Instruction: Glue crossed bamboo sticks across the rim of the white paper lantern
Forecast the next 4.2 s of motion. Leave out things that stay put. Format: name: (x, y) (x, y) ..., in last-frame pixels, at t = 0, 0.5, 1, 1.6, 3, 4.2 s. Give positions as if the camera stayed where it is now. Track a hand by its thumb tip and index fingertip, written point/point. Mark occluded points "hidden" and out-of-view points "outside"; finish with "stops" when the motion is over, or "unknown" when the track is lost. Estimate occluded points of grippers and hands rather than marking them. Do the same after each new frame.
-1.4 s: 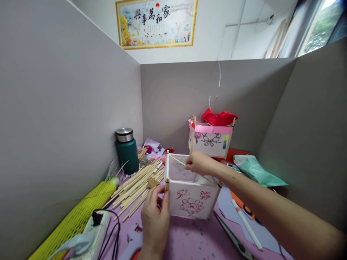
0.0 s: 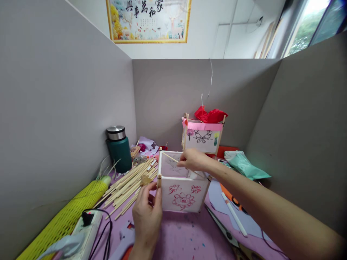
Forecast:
thin bamboo stick: (183, 165) (183, 164) (184, 166) (189, 146) outside (155, 224)
lavender hot glue gun: (126, 238) (126, 238) (129, 241) (133, 244) (206, 237) (241, 234)
left hand: (161, 189)/(158, 184) (158, 198)/(159, 190) (143, 238)/(151, 228) (133, 249)/(137, 241) outside (166, 242)/(165, 233)
right hand: (178, 165)/(182, 168) (181, 161)/(185, 166) (185, 166)/(186, 170) (189, 163)/(187, 165) (196, 252)/(184, 235) outside/(236, 255)

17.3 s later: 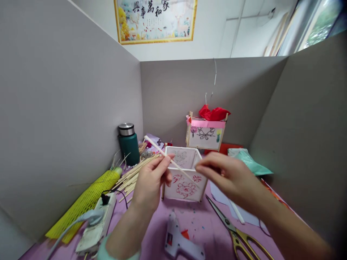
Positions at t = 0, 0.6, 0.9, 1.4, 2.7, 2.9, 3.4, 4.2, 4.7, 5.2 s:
thin bamboo stick: (170, 160) (181, 135) (186, 146) (187, 153) (186, 158) stops
left hand: (171, 157)/(175, 156) (178, 131)/(181, 134) (167, 139)/(164, 139) (171, 146)/(168, 144) (169, 148)/(170, 146) stops
right hand: (198, 168)/(196, 175) (181, 136)/(186, 141) (184, 145)/(189, 148) (185, 151)/(188, 153) (185, 156)/(188, 158) (185, 158)/(188, 159) (184, 157)/(186, 159) (188, 146)/(190, 152) (210, 173)/(209, 171) (207, 172)/(205, 174)

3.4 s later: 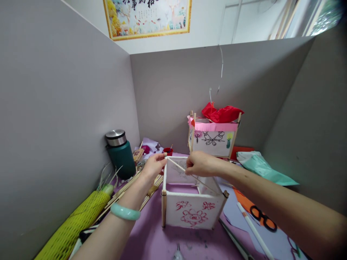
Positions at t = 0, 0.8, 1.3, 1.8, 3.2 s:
right hand: (189, 172)/(192, 175) (193, 160)/(196, 166) (226, 199)/(223, 193) (222, 198)/(219, 198) (222, 198)/(223, 203)

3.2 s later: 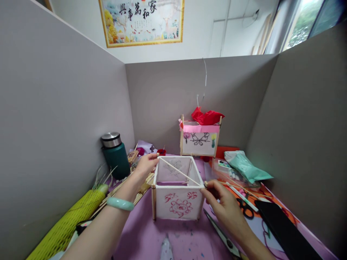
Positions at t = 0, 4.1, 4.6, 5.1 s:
thin bamboo stick: (245, 190) (238, 184) (226, 167) (192, 173)
right hand: (202, 188)/(204, 193) (232, 180)/(236, 181) (232, 173)/(233, 175) (191, 166)/(195, 164)

